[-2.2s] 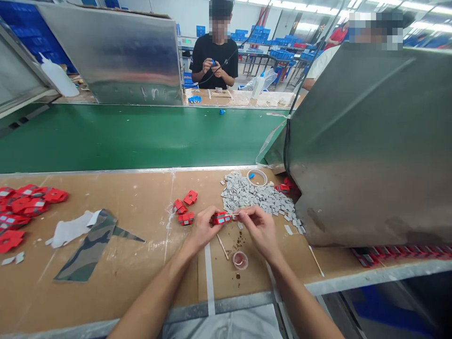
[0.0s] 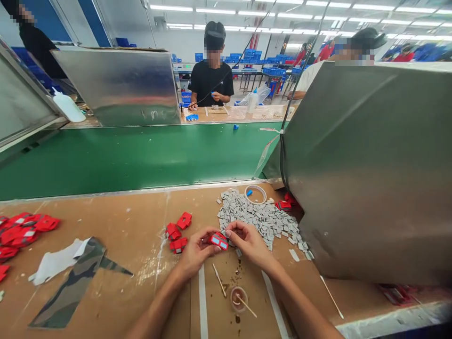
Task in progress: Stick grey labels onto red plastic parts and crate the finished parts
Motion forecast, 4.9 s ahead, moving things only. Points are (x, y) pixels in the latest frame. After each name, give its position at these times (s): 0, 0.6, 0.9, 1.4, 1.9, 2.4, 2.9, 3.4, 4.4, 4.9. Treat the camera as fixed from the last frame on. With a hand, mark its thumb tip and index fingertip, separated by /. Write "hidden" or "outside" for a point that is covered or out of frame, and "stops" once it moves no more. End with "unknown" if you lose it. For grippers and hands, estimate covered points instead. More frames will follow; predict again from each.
small grey label: (227, 233) (225, 238) (225, 238) (222, 243) hidden hidden hidden hidden hidden hidden
left hand: (225, 251)/(221, 236) (225, 252)/(221, 239) (224, 252)/(221, 241) (222, 255)/(222, 247) (216, 251)/(221, 243) (221, 250)/(222, 238) (218, 240)/(211, 231) (217, 238)/(215, 240) (218, 239)/(217, 242) (218, 239)/(220, 228)
right hand: (224, 231)/(226, 236) (224, 239)/(225, 242) (226, 239)/(225, 241) (227, 244)/(226, 249) (225, 244)/(225, 246) (224, 242)/(226, 248) (218, 244)/(217, 230) (222, 241)/(216, 228) (222, 243)/(216, 233) (222, 239)/(220, 229)

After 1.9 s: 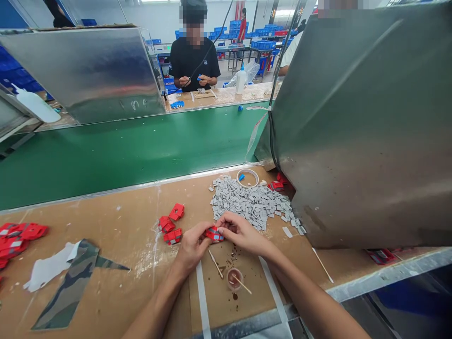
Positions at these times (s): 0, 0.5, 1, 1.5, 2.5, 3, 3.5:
red plastic part: (214, 234) (212, 231) (206, 224) (213, 222) (214, 224) (210, 221) (208, 224)
left hand: (210, 238)/(215, 230) (215, 237)/(215, 225) (209, 228)/(203, 220) (209, 226)/(207, 227) (210, 227)/(210, 230) (210, 227)/(212, 216) (210, 229)/(212, 219)
right hand: (218, 231)/(218, 232) (217, 229)/(219, 234) (210, 231)/(209, 218) (215, 228)/(208, 217) (214, 230)/(208, 221) (213, 227)/(211, 217) (216, 227)/(213, 230)

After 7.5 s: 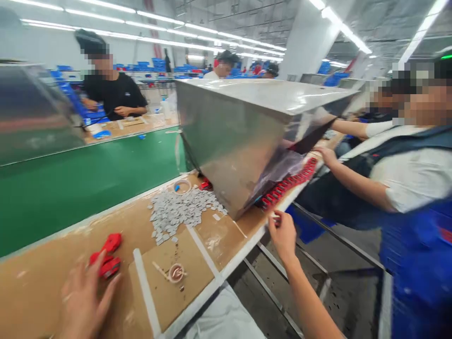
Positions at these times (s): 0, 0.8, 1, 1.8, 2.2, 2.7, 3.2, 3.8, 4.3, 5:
red plastic part: (97, 259) (64, 266) (112, 253) (139, 260) (136, 259) (148, 258) (153, 257) (154, 256) (153, 256) (147, 255)
wooden glue stick: (180, 273) (180, 273) (180, 273) (180, 273) (179, 271) (186, 264) (166, 242) (161, 247) (184, 255) (185, 273)
right hand: (269, 216)/(271, 213) (228, 240)/(231, 237) (228, 239)/(231, 237) (199, 268)/(195, 255) (182, 272)/(177, 276) (188, 260)/(191, 263) (167, 240)/(169, 243) (160, 245)/(162, 249) (184, 253)/(183, 257) (174, 235)/(170, 238)

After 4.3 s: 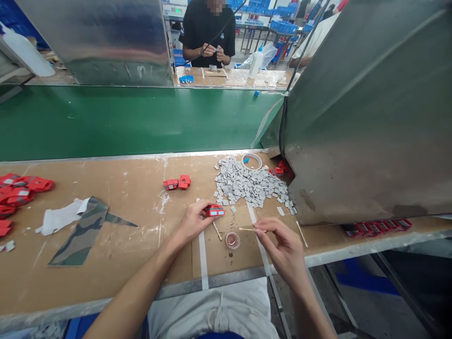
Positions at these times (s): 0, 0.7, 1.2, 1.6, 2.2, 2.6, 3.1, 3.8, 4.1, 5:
red plastic part: (215, 211) (212, 208) (213, 208) (214, 206) (215, 206) (216, 208) (217, 210) (217, 207) (218, 209) (220, 196)
wooden glue stick: (249, 229) (240, 243) stops
small grey label: hidden hidden (235, 193) (227, 191) (225, 198) (220, 203) (219, 206) hidden hidden hidden
left hand: (219, 215)/(219, 208) (218, 213)/(217, 206) (218, 214)/(217, 205) (217, 213)/(217, 199) (216, 212)/(216, 200) (217, 215)/(218, 203) (213, 215)/(218, 208) (210, 210)/(219, 204) (213, 213)/(221, 209) (212, 208)/(215, 204)
right hand: (254, 228)/(253, 232) (234, 202)/(229, 203) (235, 194)/(234, 195) (226, 193)/(224, 190) (224, 197)/(222, 199) (220, 202)/(219, 204) (221, 208)/(223, 212) (217, 206)/(219, 211) (218, 211)/(223, 216) (215, 206)/(216, 197)

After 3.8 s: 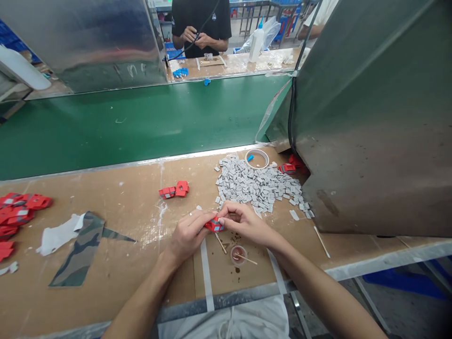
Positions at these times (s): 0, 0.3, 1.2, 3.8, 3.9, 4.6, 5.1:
red plastic part: (215, 224) (214, 231) (217, 210) outside outside (432, 234) (432, 234)
red plastic part: (182, 188) (182, 188) (182, 188) hidden hidden (190, 208) (193, 206)
wooden glue stick: (248, 259) (248, 259) (248, 259) (248, 259) (248, 259) (248, 259) (240, 254)
right hand: (217, 220)/(220, 223) (217, 228)/(224, 231) (215, 220)/(215, 208) (438, 224)/(435, 226) (430, 217)/(431, 220) (308, 268)/(303, 258) (246, 261)/(238, 260)

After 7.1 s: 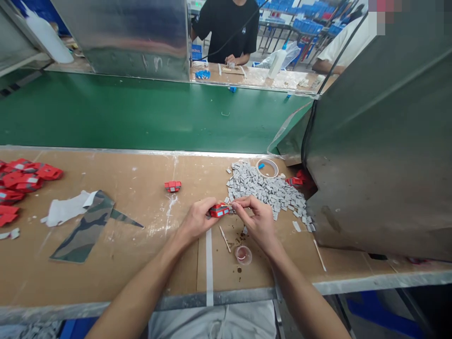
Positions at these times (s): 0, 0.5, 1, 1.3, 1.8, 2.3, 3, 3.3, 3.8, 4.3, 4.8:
red plastic part: (220, 210) (211, 205) (209, 198) (207, 199) (212, 198) (218, 201) stops
wooden glue stick: (232, 204) (251, 244) (248, 257) stops
left hand: (220, 212)/(217, 215) (220, 209)/(219, 204) (215, 202)/(213, 198) (212, 202)/(210, 200) (222, 198)/(217, 197) (220, 202)/(222, 192) (222, 202)/(226, 193) (225, 203)/(227, 194) (227, 203)/(226, 196) (226, 203)/(225, 192) (223, 207)/(225, 198)
right hand: (233, 204)/(235, 210) (263, 239)/(264, 244) (241, 213)/(235, 213) (229, 208)/(224, 207) (232, 201)/(232, 205) (236, 194)/(231, 195) (231, 197)/(230, 197) (226, 198)/(227, 200) (227, 200)/(223, 204) (225, 199)/(225, 201) (222, 202)/(225, 208)

